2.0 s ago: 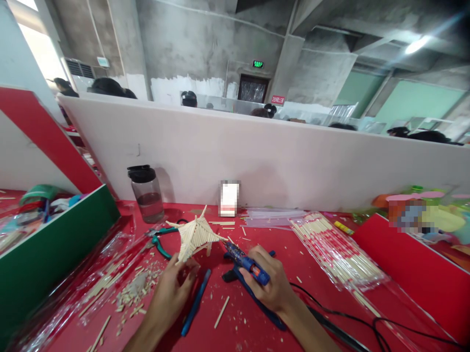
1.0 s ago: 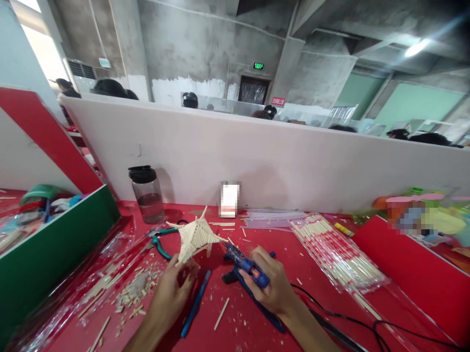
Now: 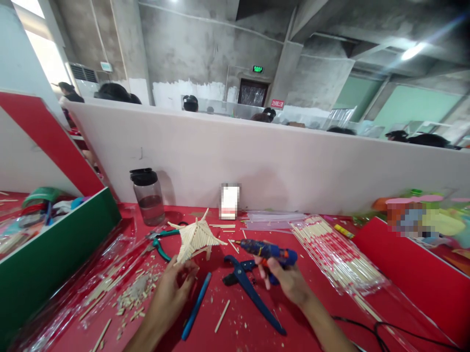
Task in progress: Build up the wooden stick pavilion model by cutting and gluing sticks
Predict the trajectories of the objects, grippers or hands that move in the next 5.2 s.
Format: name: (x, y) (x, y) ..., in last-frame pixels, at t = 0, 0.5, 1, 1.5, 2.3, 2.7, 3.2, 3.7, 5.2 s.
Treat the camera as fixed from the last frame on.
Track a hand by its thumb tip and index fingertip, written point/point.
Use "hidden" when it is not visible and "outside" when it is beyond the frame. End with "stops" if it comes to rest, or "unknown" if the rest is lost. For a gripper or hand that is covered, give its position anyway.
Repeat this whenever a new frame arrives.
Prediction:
blue hot glue gun: (270, 253) (282, 234) (279, 236) (276, 239) (277, 237) (270, 235) stops
left hand: (198, 268)/(197, 274) (193, 264)/(190, 269) (199, 278)/(197, 287) (203, 285)/(202, 294) (213, 283)/(210, 293) (215, 263)/(212, 267) (220, 253)/(219, 256) (218, 251)/(216, 253) (220, 249)/(218, 249)
right hand: (267, 257)/(259, 264) (273, 248)/(279, 251) (280, 243)/(282, 243) (282, 249)/(285, 248) (283, 248)/(282, 244) (267, 244)/(265, 243) (221, 253)/(211, 241) (221, 251)/(210, 243) (220, 252)/(209, 245)

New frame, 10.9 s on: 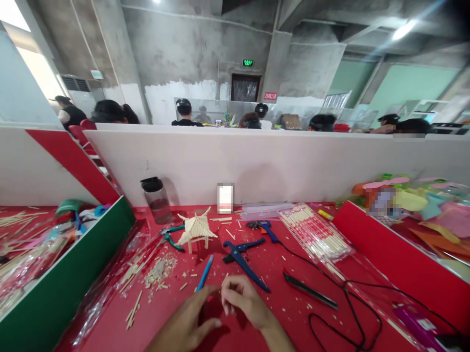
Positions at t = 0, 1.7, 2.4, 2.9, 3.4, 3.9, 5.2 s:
wooden stick pavilion model: (197, 230) (197, 230) (197, 230) (197, 230) (198, 230) (190, 238) (196, 246)
right hand: (223, 293)/(225, 305) (220, 297)/(211, 303) (212, 281)/(213, 279) (217, 276)/(215, 279) (220, 279)/(215, 282) (227, 273)/(221, 276) (227, 275)/(220, 277)

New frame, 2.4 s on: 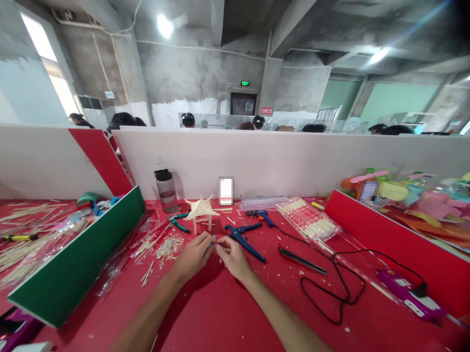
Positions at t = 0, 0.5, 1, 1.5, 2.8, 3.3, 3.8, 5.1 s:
left hand: (213, 245)/(218, 246) (207, 242)/(207, 243) (198, 232)/(198, 229) (188, 233)/(191, 234) (173, 244)/(174, 241) (169, 235)/(168, 238) (185, 249)/(182, 253) (216, 256)/(211, 256)
right hand: (215, 246)/(216, 247) (219, 244)/(218, 247) (222, 248)/(217, 251) (228, 244)/(223, 246) (228, 246)/(222, 248) (228, 245)/(222, 248) (218, 251)/(214, 251) (211, 254)/(214, 250)

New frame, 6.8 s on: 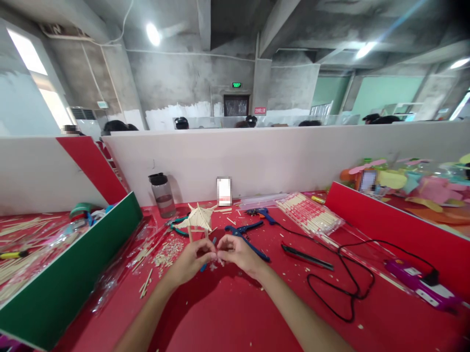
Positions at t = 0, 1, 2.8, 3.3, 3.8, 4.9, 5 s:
thin wooden stick: (148, 281) (148, 281) (148, 281) (153, 274) (159, 266) (216, 247) (217, 246)
left hand: (217, 253)/(214, 256) (180, 242)/(180, 244) unknown
right hand: (215, 254)/(219, 251) (218, 244)/(222, 247) (217, 252)/(218, 254) (216, 254)/(217, 256) (216, 254)/(216, 256) (217, 247)/(216, 243) (219, 245)/(219, 241)

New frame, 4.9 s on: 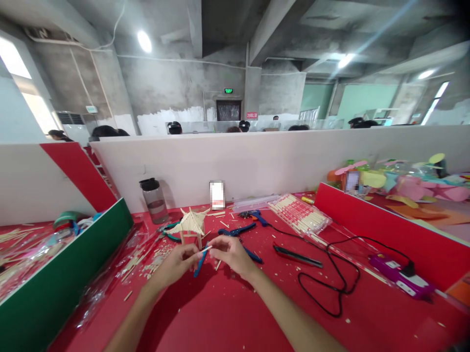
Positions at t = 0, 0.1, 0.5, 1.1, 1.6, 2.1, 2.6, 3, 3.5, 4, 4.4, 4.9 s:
thin wooden stick: (206, 250) (207, 249) (211, 250) (226, 248) (218, 250) (213, 254) (209, 253) (210, 249) (199, 237) stops
left hand: (204, 253)/(199, 265) (207, 254)/(199, 269) (213, 258)/(207, 275) (195, 244)/(194, 255) (183, 246)/(184, 245) (189, 246)/(189, 252) (197, 265)/(191, 278) (211, 257)/(207, 272) (203, 245)/(200, 262) (197, 240)/(194, 255) (197, 239)/(197, 253) (200, 239)/(200, 253)
right hand: (209, 251)/(209, 248) (211, 249)/(211, 245) (211, 247)/(211, 252) (220, 237)/(217, 237) (214, 243)/(218, 240) (213, 245)/(215, 243) (214, 242)/(216, 244) (214, 240)/(213, 245) (212, 243)/(214, 248) stops

